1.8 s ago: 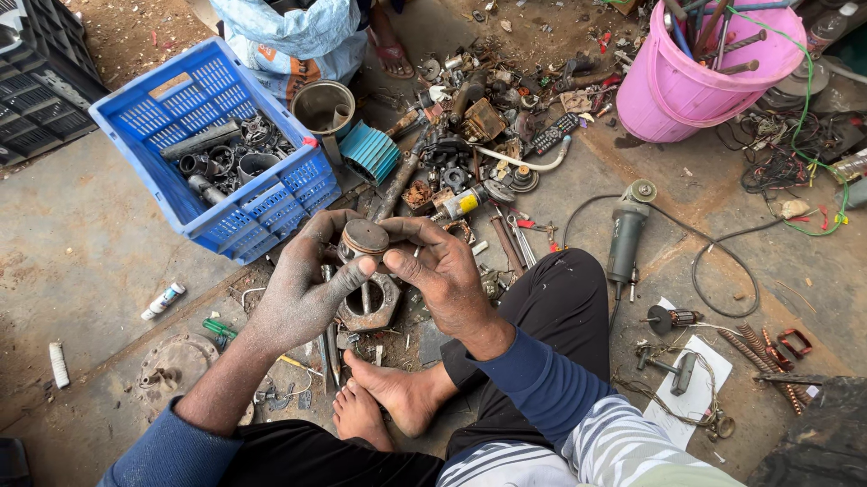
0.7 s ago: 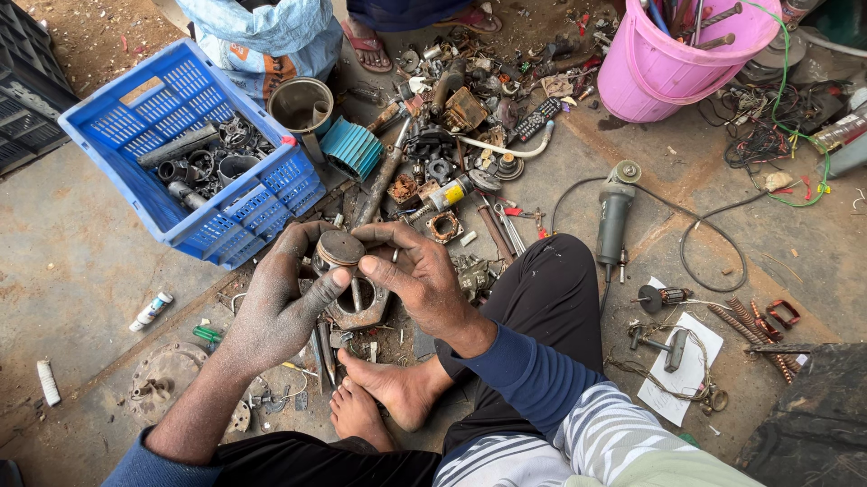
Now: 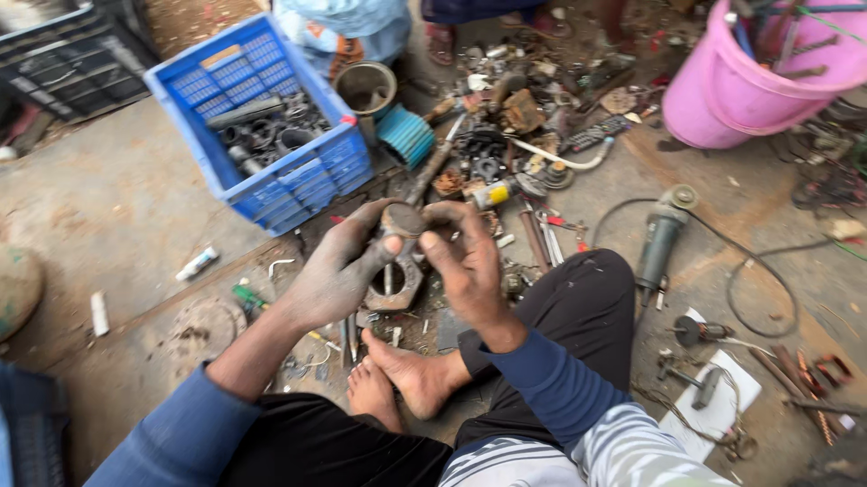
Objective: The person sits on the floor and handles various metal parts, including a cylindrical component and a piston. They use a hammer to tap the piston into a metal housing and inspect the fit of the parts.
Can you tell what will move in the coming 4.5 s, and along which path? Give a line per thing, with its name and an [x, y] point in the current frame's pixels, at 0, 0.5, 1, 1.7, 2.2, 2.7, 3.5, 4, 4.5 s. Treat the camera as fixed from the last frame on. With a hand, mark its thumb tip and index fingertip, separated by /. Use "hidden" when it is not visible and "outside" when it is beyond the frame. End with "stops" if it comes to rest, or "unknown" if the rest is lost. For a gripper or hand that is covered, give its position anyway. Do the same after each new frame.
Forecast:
small metal piston: [402, 226] [400, 226] [399, 232] [399, 256] [272, 186] [253, 183] [347, 219] [349, 225] [351, 227]
left hand: [406, 241]/[403, 203] [421, 235]/[395, 202] [422, 235]/[403, 213] [426, 285]/[416, 235] [308, 199]/[272, 157] [276, 192]/[246, 155] [363, 241]/[351, 200] [351, 229]/[353, 211] [348, 224]/[363, 215]
right hand: [428, 238]/[428, 214] [426, 238]/[424, 217] [424, 241]/[430, 227] [450, 225]/[451, 219] [450, 209]/[449, 209] [358, 243]/[356, 237] [373, 233]/[377, 205] [374, 237]/[374, 212] [372, 230]/[368, 213]

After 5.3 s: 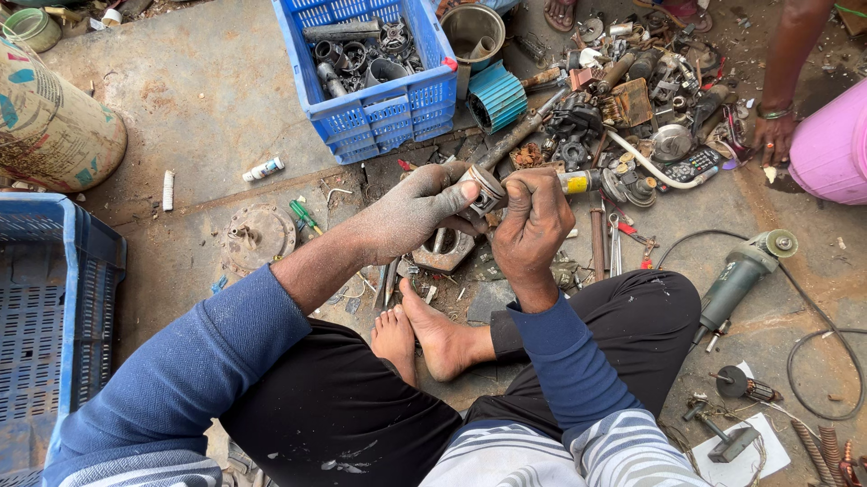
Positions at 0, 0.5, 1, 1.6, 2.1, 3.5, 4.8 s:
small metal piston: [482, 191] [477, 186] [474, 189] [467, 209] [432, 178] [463, 177] [475, 182]
left hand: [478, 183]/[494, 189] [479, 193]/[494, 181] [480, 222]/[492, 158] [467, 235]/[480, 183] [434, 158]/[426, 180] [460, 189]/[473, 157] [472, 215]/[467, 165]
right hand: [514, 178]/[512, 184] [511, 184]/[510, 185] [506, 194]/[503, 178] [495, 217]/[504, 180] [471, 214]/[471, 204] [481, 188]/[490, 167] [499, 197]/[489, 160]

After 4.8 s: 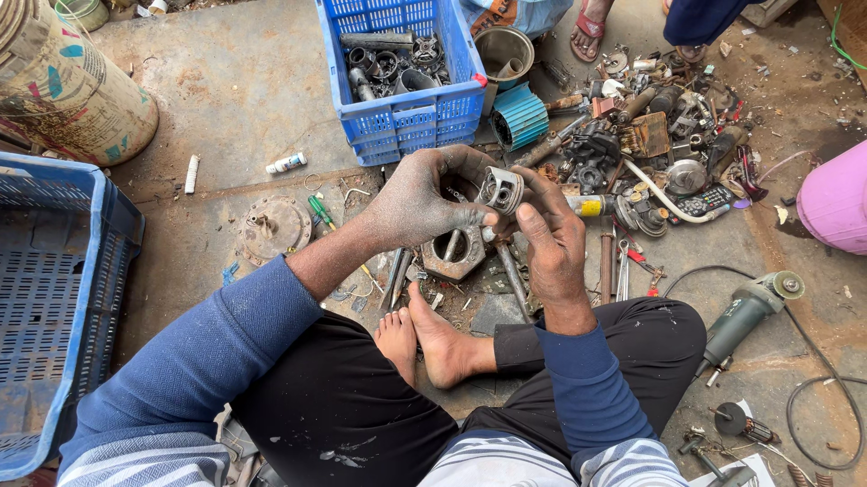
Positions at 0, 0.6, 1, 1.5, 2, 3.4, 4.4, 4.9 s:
small metal piston: [500, 192] [509, 193] [506, 203] [499, 204] [491, 198] [453, 248] stops
left hand: [495, 223]/[493, 175] [504, 231]/[508, 167] [511, 233]/[518, 177] [498, 236]/[511, 175] [498, 225]/[491, 175] [475, 186]/[453, 157] [472, 193]/[452, 165] [469, 195]/[452, 170]
right hand: [523, 208]/[515, 173] [530, 207]/[500, 202] [512, 218]/[482, 220] [509, 217]/[482, 211] [531, 206]/[502, 188] [453, 260]/[459, 236] stops

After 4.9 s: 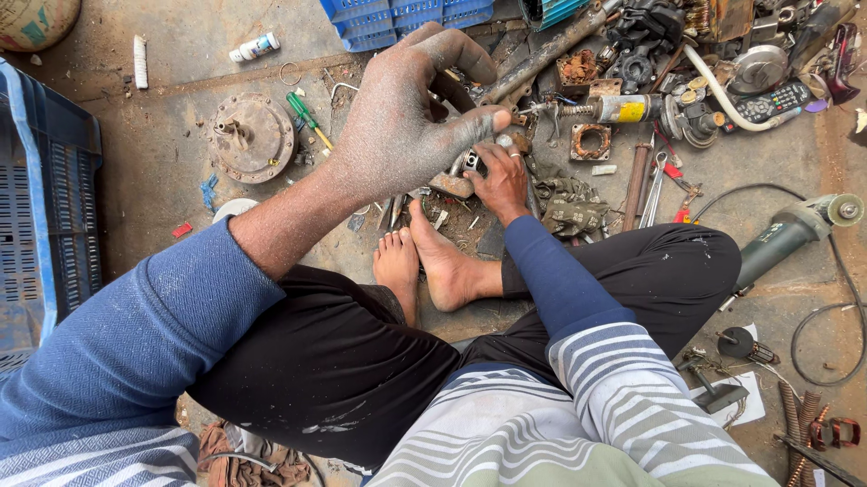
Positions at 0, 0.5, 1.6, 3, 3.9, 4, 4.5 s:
left hand: [504, 118]/[481, 78] [461, 62]/[436, 24] [507, 56]/[474, 13] [515, 48]/[486, 2] [458, 188]/[467, 143] [464, 189]/[474, 147] [470, 184]/[477, 156]
right hand: [467, 176]/[477, 149] [467, 182]/[479, 147] [480, 271]/[486, 237] [481, 344]/[487, 296] [515, 268]/[525, 242] stops

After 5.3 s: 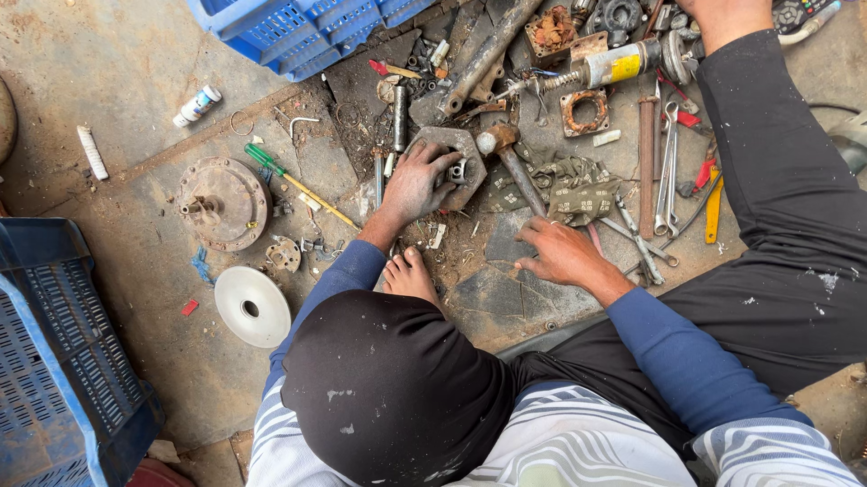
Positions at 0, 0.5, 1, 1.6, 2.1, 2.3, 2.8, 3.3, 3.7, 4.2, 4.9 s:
olive patterned rag: [568, 187] [568, 187] [568, 187] [568, 187] [568, 187] [568, 187] [568, 187] [551, 191] [539, 210] [557, 232] [557, 232]
left hand: [452, 189]/[459, 154] [411, 195]/[388, 162] [349, 274]/[330, 262] [380, 267]/[370, 265] [383, 265]/[376, 266] [382, 266]/[375, 268] [351, 252]/[346, 255] [274, 183]/[255, 153] [372, 259]/[363, 202] [382, 237]/[374, 180] [303, 184]/[282, 145]
right hand: [519, 268]/[520, 239] [520, 261]/[517, 236] [526, 255]/[508, 247] [516, 269]/[509, 246] [513, 270]/[507, 245] [513, 270]/[508, 245] [520, 262]/[517, 239] [563, 239]/[558, 195] [566, 272]/[549, 264] [608, 213]/[610, 207] [608, 215]/[612, 210]

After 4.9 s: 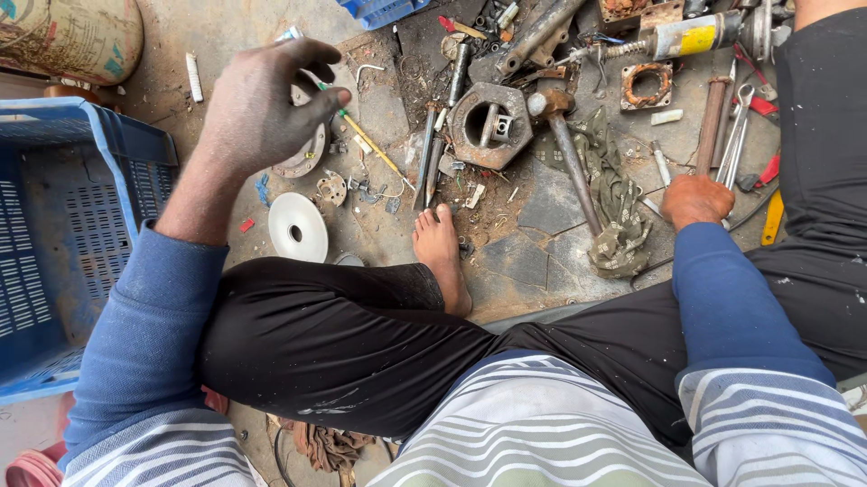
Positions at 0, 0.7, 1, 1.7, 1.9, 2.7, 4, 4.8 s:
left hand: [345, 95]/[332, 57] [350, 99]/[339, 71] [350, 98]/[338, 65] [402, 137]/[391, 113] [424, 141]/[420, 110] [476, 120]/[475, 107] [525, 102]/[527, 97] [527, 96]/[515, 85]
right hand: [678, 202]/[685, 198] [675, 201]/[675, 202] [672, 194]/[673, 199] [667, 198]/[669, 204] [670, 198]/[672, 204] [678, 220]/[683, 215] [666, 217]/[668, 214] [668, 220]/[670, 216]

